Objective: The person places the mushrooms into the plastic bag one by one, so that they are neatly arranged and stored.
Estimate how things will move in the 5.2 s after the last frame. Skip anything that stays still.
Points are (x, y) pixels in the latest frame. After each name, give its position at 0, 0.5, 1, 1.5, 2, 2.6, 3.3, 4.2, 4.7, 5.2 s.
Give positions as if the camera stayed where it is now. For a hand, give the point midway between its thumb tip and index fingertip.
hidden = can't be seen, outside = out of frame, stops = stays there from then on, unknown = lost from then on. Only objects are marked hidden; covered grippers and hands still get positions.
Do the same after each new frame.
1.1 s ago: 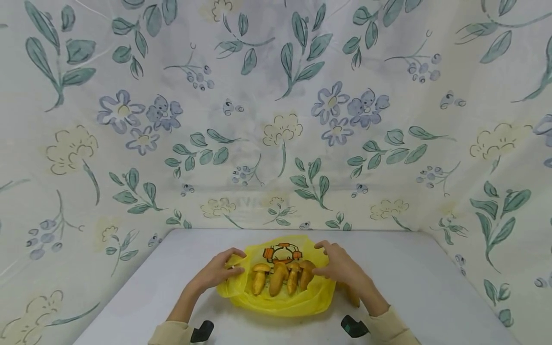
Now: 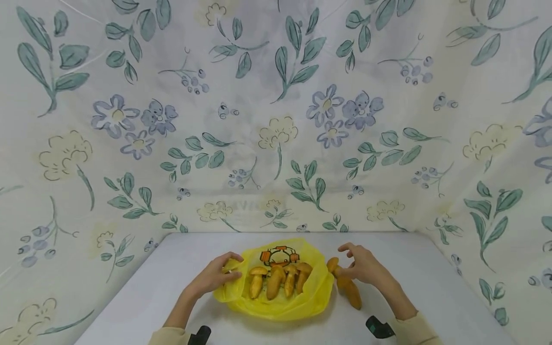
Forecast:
yellow-brown mushroom: (350, 292) (350, 292) (350, 292) (355, 291) (358, 291) (362, 292) (362, 285) (355, 272) (334, 263) (308, 256)
right hand: (324, 260) (327, 268) (332, 275) (334, 279) (338, 281) (342, 283) (344, 276) (336, 265) (316, 257) (290, 252)

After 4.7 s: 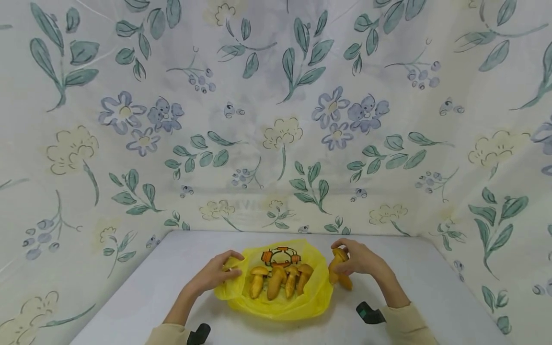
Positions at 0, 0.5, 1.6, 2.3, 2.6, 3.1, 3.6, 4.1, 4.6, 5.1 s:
yellow-brown mushroom: (336, 265) (310, 257) (281, 266) (265, 274) (264, 278) stops
right hand: (318, 258) (292, 252) (265, 257) (250, 264) (249, 265) (250, 266) (279, 254) (318, 258) (327, 265) (324, 268)

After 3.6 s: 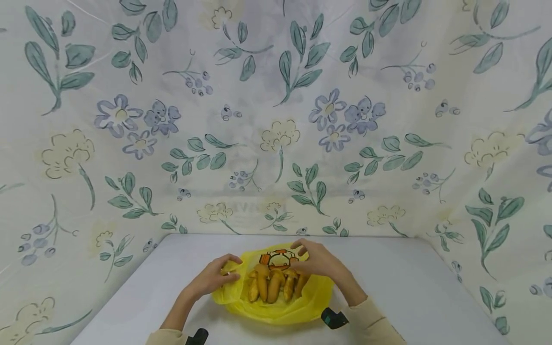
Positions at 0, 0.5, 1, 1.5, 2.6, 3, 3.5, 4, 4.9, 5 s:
yellow-brown mushroom: (340, 277) (340, 277) (340, 277) (341, 275) (341, 276) (342, 276) (342, 271) (337, 266) (310, 258) (307, 260)
right hand: (277, 256) (316, 260) (325, 267) (322, 270) (324, 273) (325, 272) (323, 266) (317, 262) (291, 255) (289, 256)

